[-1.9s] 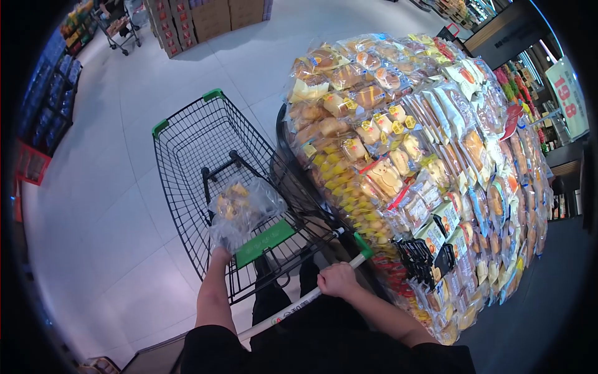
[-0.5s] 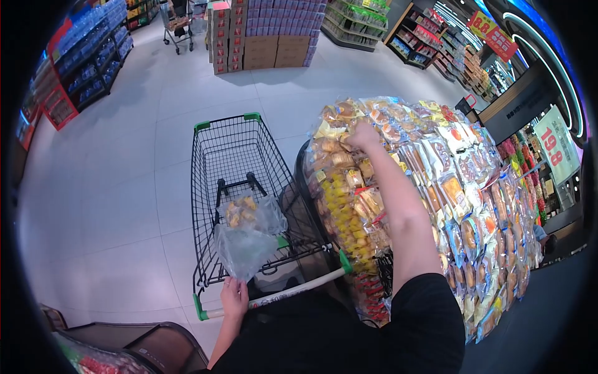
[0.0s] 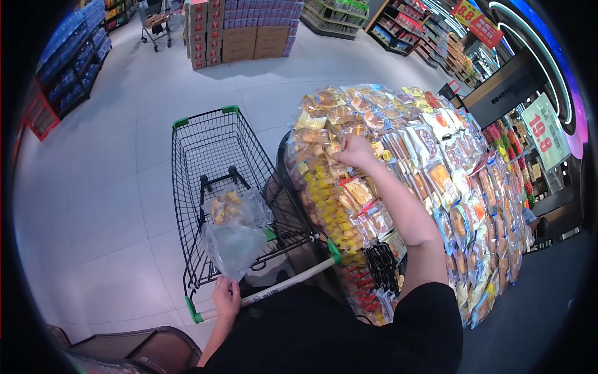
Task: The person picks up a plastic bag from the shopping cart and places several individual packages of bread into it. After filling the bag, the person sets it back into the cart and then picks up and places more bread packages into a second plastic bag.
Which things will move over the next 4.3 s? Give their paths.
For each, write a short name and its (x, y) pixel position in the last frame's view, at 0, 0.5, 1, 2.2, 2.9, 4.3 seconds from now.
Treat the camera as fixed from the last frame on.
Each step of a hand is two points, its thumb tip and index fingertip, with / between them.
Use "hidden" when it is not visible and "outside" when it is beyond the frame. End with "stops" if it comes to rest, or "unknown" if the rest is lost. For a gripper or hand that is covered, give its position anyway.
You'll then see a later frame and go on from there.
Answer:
clear plastic bag: (233, 249) (233, 250) (233, 251) (233, 250) (230, 250) (276, 278)
small bun packet with yellow label: (334, 151) (337, 157) (340, 157) (339, 154) (339, 168) (339, 168)
left hand: (235, 282)/(233, 285) (234, 282)/(233, 285) (234, 282)/(233, 285) (234, 282)/(233, 285) (234, 283)/(233, 285) (250, 288)/(247, 282)
right hand: (337, 157)/(347, 151) (342, 168)/(348, 160) (344, 168)/(352, 157) (341, 161)/(350, 151) (328, 132)/(338, 120) (299, 301)/(305, 307)

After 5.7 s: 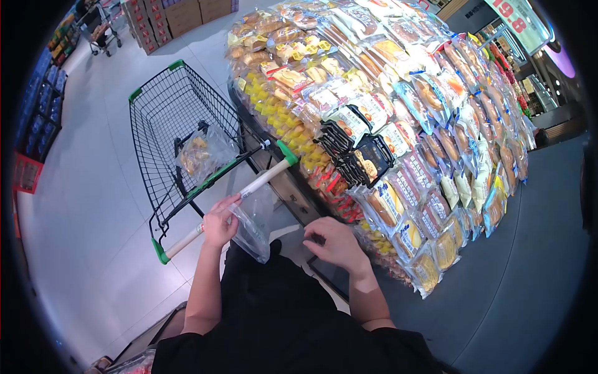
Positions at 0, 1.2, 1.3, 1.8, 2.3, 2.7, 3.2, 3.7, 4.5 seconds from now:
black wire shopping cart with green corners: (193, 150) (188, 133) stops
clear plastic bag: (254, 223) (227, 186) (230, 188) (256, 175) (268, 187) (273, 200) (277, 180) (270, 179) (273, 174)
clear-wrapped cake slice: (341, 93) (334, 90) (344, 87) (285, 172) (287, 179) (281, 175) (287, 168) (274, 175) (263, 182)
clear-wrapped cake slice: hidden hidden hidden (338, 80) (338, 80) (338, 80) (338, 80) (338, 80) (343, 63)
left hand: (233, 216)/(241, 202) (207, 195)/(214, 185) (210, 196)/(216, 184) (241, 178)/(244, 148) (263, 196)/(267, 155) (270, 190)/(269, 182) (272, 182)/(270, 161) (259, 193)/(265, 156) (249, 198)/(249, 154)
right hand: (309, 243)/(312, 235) (331, 98)/(347, 84) (340, 95)/(356, 78) (283, 182)/(284, 150) (303, 176)/(295, 152) (300, 173)/(277, 145) (287, 163)/(285, 149) (283, 175)/(274, 161) (338, 78)/(349, 69)

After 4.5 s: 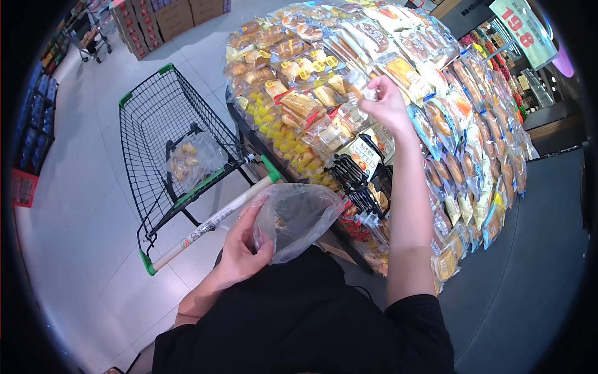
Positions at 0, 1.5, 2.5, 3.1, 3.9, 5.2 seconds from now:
clear plastic bag: (293, 221) (280, 185) (331, 162) (198, 210) (184, 205) (223, 198)
clear-wrapped cake slice: (361, 91) (352, 102) (293, 221) (282, 229) (278, 228) hidden
clear-wrapped cake slice: (327, 135) (327, 135) (327, 135) (321, 136) (326, 128) (283, 210)
left hand: (270, 245)/(266, 199) (270, 248)/(270, 199) (275, 242)/(279, 193) (267, 247)/(266, 198) (263, 246)/(262, 199) (264, 238)/(261, 189)
right hand: (354, 108)/(365, 95) (360, 119)/(365, 109) (313, 205)/(317, 198) (318, 150)/(334, 120) (330, 145)/(338, 133) (280, 223)/(269, 210)

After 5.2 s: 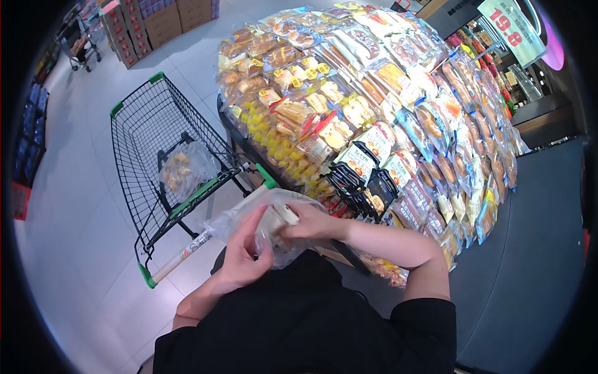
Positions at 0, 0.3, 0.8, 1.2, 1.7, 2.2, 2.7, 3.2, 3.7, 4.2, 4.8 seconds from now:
black wire shopping cart with green corners: (178, 165) (178, 165) (178, 165) (178, 165) (176, 164) (172, 159) (174, 158) (174, 160) (161, 171) stops
clear plastic bag: (285, 229) (283, 222) (205, 208) (163, 187) (144, 172) (174, 184) (175, 172) stops
clear plastic bag: hidden hidden hidden hidden hidden hidden (201, 157) (201, 154) (205, 211) (299, 276) (339, 310)
left hand: (267, 247)/(261, 199) (266, 242)/(265, 197) (153, 190)/(152, 184) (110, 175)/(108, 170) (118, 176)/(118, 176) (173, 206)/(174, 205) (217, 166)/(218, 160) (193, 156)/(192, 151) (204, 200)/(209, 189) (259, 265)/(259, 260) (307, 324)/(307, 315)
right hand: (281, 231)/(269, 218) (254, 244)/(253, 233) (239, 240)/(226, 219) (241, 222)/(237, 205) (245, 214)/(244, 205) (250, 213)/(249, 208) (250, 215)/(249, 211) (247, 217)/(247, 213) (222, 237)/(216, 203) (363, 307)/(339, 277) (341, 320)/(339, 314)

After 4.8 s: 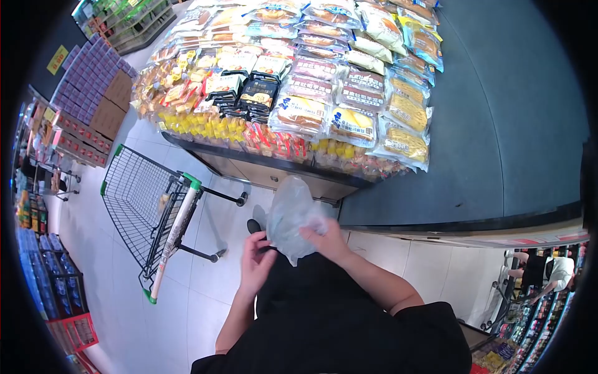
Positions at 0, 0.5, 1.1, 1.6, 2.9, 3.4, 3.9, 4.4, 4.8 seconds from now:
clear plastic bag: (293, 220) (292, 244) (280, 235) (266, 249) hidden (203, 173) (197, 151) (194, 161) (191, 170)
pale green and black pastry packet: (239, 62) (239, 62) (239, 62) (239, 62) (239, 72) (234, 77) (207, 163) (203, 180) (197, 181)
pale green and black pastry packet: hidden hidden hidden hidden hidden hidden (206, 57) (206, 57) (227, 60)
left hand: (271, 251)/(264, 240) (277, 247)/(274, 247) (253, 241)/(253, 237) (256, 257)/(253, 251) unknown
right hand: (301, 230)/(299, 225) (307, 229)/(310, 230) (295, 231)/(295, 224) (286, 239)/(281, 228) (219, 97)/(213, 71) (221, 95)/(206, 73) (197, 170)/(187, 143) (213, 181)/(194, 171) (241, 69)/(230, 49)

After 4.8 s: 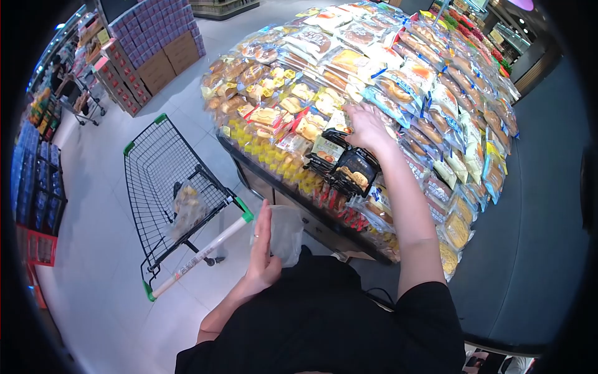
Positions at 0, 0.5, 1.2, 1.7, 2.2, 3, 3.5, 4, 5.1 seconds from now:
clear plastic bag: (283, 236) (277, 233) (285, 229) (286, 227) (288, 226) (296, 232) (295, 236) (284, 217) (294, 235)
pale green and black pastry packet: (344, 122) (324, 177) (284, 233) (281, 231) (279, 228) hidden hidden hidden hidden
pale green and black pastry packet: (378, 144) (378, 144) (378, 144) (373, 143) (303, 257) (283, 237) (281, 237) hidden hidden
black pastry packet: (356, 170) (356, 170) (356, 170) (356, 170) (356, 170) (356, 170) (355, 168) (287, 247) (286, 234)
left hand: (272, 261)/(270, 207) (260, 258)/(252, 205) (273, 261)/(265, 206) unknown
right hand: (351, 136)/(348, 107) (344, 196)/(320, 158) (293, 225)/(294, 212) (376, 162)/(381, 138) (327, 266)/(298, 245) (315, 211)/(314, 194) (359, 182)/(368, 153) (297, 262)/(281, 230) (328, 166)/(335, 147)

